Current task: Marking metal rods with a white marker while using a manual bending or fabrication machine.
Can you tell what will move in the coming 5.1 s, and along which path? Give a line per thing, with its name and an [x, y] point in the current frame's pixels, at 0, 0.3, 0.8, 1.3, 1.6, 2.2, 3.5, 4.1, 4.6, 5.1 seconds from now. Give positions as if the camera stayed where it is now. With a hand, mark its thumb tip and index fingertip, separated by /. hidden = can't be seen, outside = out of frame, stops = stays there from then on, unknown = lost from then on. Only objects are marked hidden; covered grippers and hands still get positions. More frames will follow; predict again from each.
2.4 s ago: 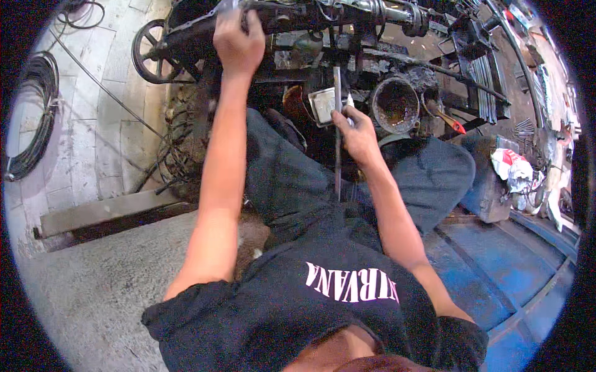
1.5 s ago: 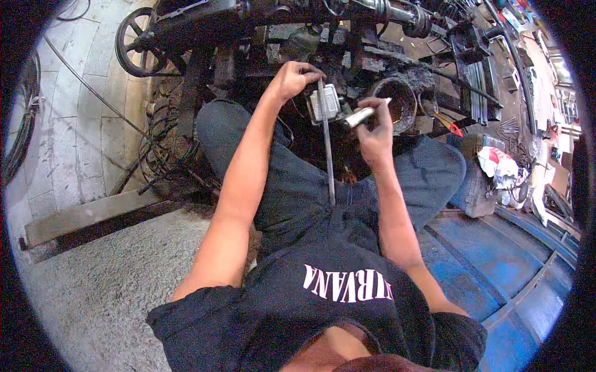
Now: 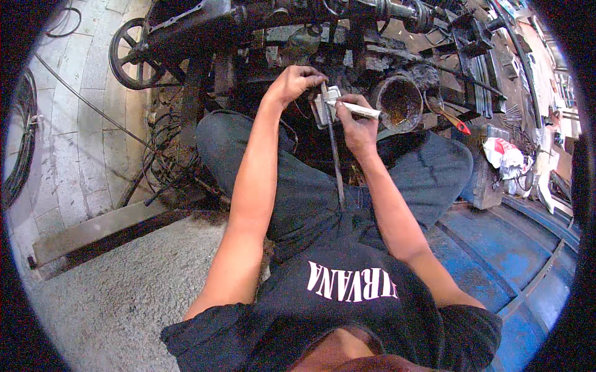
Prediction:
white marker: [357, 109] [358, 108] [369, 108] [357, 108] [355, 108] [357, 108] [367, 107] [368, 106] [366, 106] [372, 105]
left hand: [323, 79]/[322, 79] [323, 79]/[322, 79] [323, 80]/[322, 78] [323, 79]/[322, 78] [324, 79]/[323, 79] [324, 78]/[322, 78] [334, 79]/[323, 79] stops

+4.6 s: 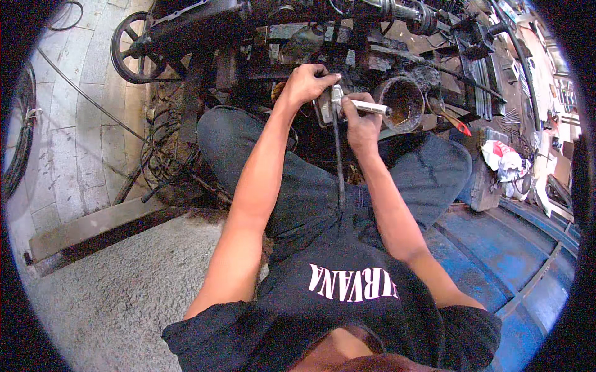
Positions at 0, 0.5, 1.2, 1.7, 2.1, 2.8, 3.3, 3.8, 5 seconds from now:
white marker: [367, 106] [373, 105] [368, 105] [374, 104] [375, 104] [373, 105] [382, 106] [358, 144] [458, 88]
dark metal rod: [337, 143] [338, 142] [338, 141] [338, 141] [338, 141] [339, 142] [338, 141] [320, 124] [361, 100]
left hand: [339, 78]/[326, 80] [339, 76]/[325, 78] [341, 76]/[323, 75] [342, 76]/[321, 70] [340, 77]/[321, 75] [342, 78]/[322, 73] [340, 75]/[323, 76] [298, 48]/[306, 60] [372, 98]/[375, 94]
right hand: [344, 100]/[346, 102] [350, 99]/[352, 101] [346, 100]/[349, 101] [351, 98]/[352, 101] [353, 98]/[353, 100] [350, 99]/[351, 101] [362, 100]/[364, 101] [337, 147]/[339, 132] [441, 66]/[448, 50]

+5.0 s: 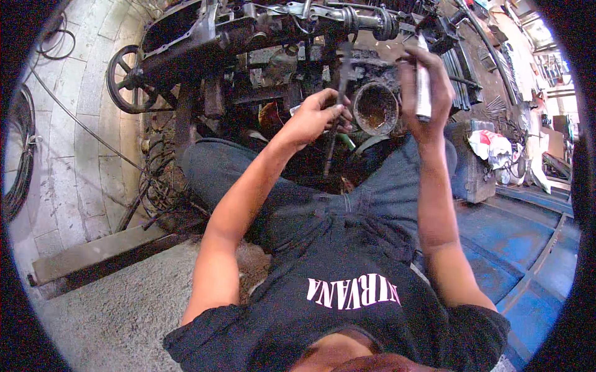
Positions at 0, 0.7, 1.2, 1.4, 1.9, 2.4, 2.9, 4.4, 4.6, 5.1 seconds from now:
white marker: [423, 82] [356, 105] [343, 115] [345, 120] [394, 98] [396, 112] [400, 122] [387, 136] [389, 150] [386, 156]
dark metal rod: [338, 112] [315, 111] [313, 112] [307, 121] [324, 139] [346, 169] [350, 175] [334, 173] stops
left hand: [347, 108]/[351, 104] [317, 95]/[307, 70] [309, 92]/[281, 52] [305, 87]/[288, 49] [337, 100]/[329, 52] [359, 141]/[353, 94] [362, 164]/[346, 100] [338, 153]/[335, 106] [352, 156]/[335, 109] [355, 164]/[338, 109]
right hand: [404, 65]/[407, 48] [342, 96]/[342, 85] [323, 115]/[330, 93] [316, 121]/[331, 93] [366, 86]/[382, 61] [367, 101]/[380, 81] [374, 108]/[389, 90] [370, 125]/[377, 101] [374, 136]/[367, 122] [365, 145]/[362, 141]

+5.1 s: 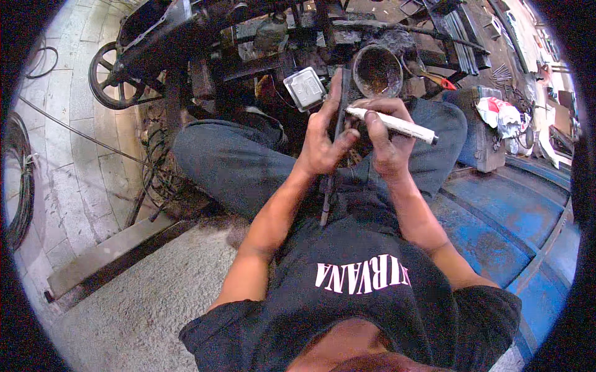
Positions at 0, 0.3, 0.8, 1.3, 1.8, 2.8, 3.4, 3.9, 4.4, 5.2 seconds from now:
white marker: [393, 124] [391, 124] [398, 121] [403, 110] [385, 129] [382, 127] [385, 126] [380, 125] [383, 124] [377, 123]
dark metal rod: [336, 146] [336, 147] [334, 146] [336, 145] [331, 148] [330, 148] [327, 148] [326, 148] [326, 149] [321, 149]
left hand: [359, 134]/[336, 76] [364, 136]/[333, 73] [362, 133]/[325, 70] [345, 122]/[334, 108] [334, 122]/[336, 121] [328, 121]/[340, 122] [330, 122]/[339, 122] [325, 121]/[340, 124] [321, 119]/[340, 128] [322, 119]/[337, 120]
right hand: [369, 113]/[366, 108] [366, 114]/[364, 107] [374, 108]/[372, 105] [393, 101]/[385, 96] [364, 117]/[367, 111] [360, 117]/[361, 113] [364, 118]/[364, 111] [359, 116]/[358, 113] [362, 115]/[362, 111] [357, 114]/[356, 108]

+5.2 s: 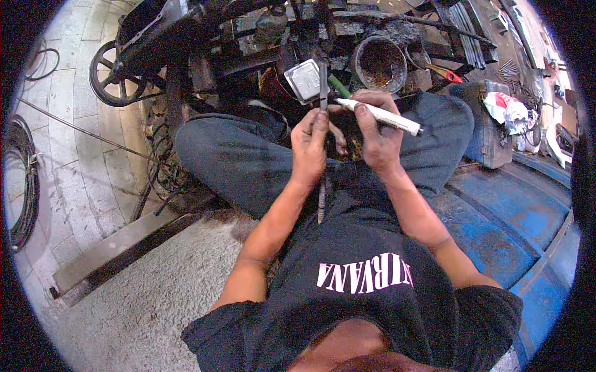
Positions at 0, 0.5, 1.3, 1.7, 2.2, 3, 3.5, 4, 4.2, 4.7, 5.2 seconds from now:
white marker: [380, 115] [381, 115] [381, 117] [384, 115] [381, 119] [450, 101] [475, 110] [464, 53] [461, 49] [461, 47] [483, 78]
dark metal rod: [323, 142] [328, 142] [328, 142] [328, 142] [329, 142] [431, 58] [470, 78] hidden hidden hidden hidden
left hand: [324, 111]/[340, 112] [324, 110]/[343, 122] [337, 116]/[336, 121] [332, 114]/[341, 123] [331, 112]/[343, 124] [420, 22]/[428, 31] [482, 96]/[467, 70] [477, 94]/[466, 65] [485, 92]/[477, 59] [481, 68]/[472, 42] [466, 65]/[458, 42]
right hand: [359, 107]/[358, 100] [358, 105]/[359, 101] [358, 109]/[358, 105] [363, 106]/[362, 101] [361, 112]/[361, 107] [434, 94]/[448, 85] [473, 112]/[481, 105] [460, 57]/[468, 49] [460, 53]/[465, 48] [461, 49]/[465, 39] [478, 74]/[487, 76]

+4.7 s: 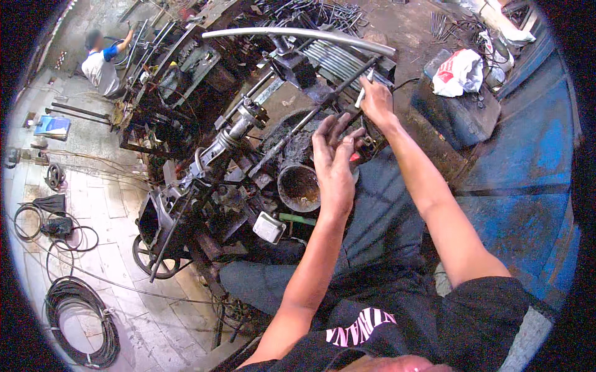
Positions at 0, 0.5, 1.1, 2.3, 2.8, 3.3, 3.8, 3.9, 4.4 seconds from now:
white marker: [364, 90] [398, 95] [388, 82] [463, 182] [358, 260] [336, 297] [351, 224] [340, 222] [317, 229]
brownish metal rod: hidden hidden hidden [405, 112] [291, 212] [277, 258] [289, 271] [283, 272] [288, 274]
left hand: [347, 137]/[333, 116] [336, 149]/[327, 128] [323, 162]/[313, 142] [347, 162]/[342, 141] [261, 174]/[230, 157] [251, 223]/[223, 197] [273, 247]/[249, 217] [261, 254]/[242, 221] [242, 262]/[255, 216]
right hand: [365, 93]/[361, 80] [392, 97]/[399, 90] [387, 86]/[389, 74] [450, 174]/[457, 178] [341, 269]/[348, 259] [326, 307]/[329, 297] [340, 214]/[323, 212] [327, 216]/[315, 211] [301, 226]/[298, 216]

